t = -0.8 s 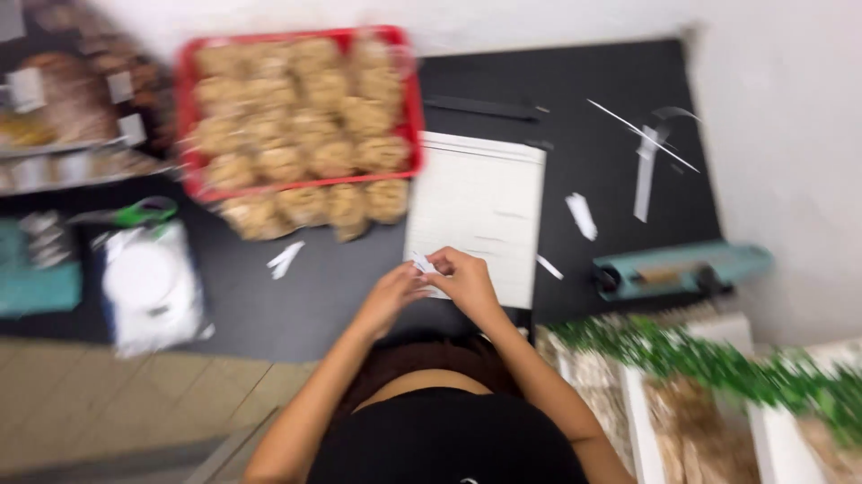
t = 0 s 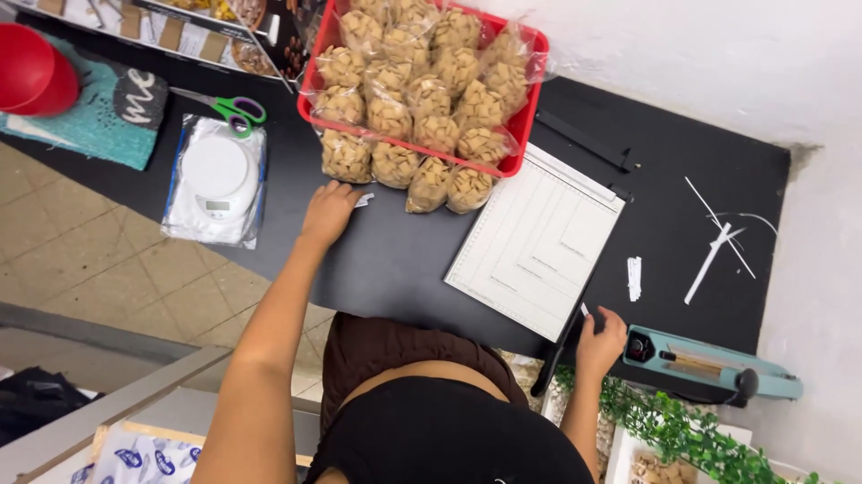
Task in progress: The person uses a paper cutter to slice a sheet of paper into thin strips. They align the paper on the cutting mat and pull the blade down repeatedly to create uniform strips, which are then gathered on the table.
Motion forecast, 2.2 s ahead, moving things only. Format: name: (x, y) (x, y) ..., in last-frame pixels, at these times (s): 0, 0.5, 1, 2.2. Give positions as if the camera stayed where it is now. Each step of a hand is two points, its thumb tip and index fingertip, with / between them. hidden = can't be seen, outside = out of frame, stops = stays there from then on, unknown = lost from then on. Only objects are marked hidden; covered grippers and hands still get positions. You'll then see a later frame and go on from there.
left hand: (354, 202)/(362, 194) (304, 226)/(306, 215) (276, 228)/(284, 222) (291, 229)/(292, 223)
right hand: (590, 314)/(600, 306) (588, 327)/(592, 319) (595, 325)/(593, 319) (633, 282)/(630, 280)

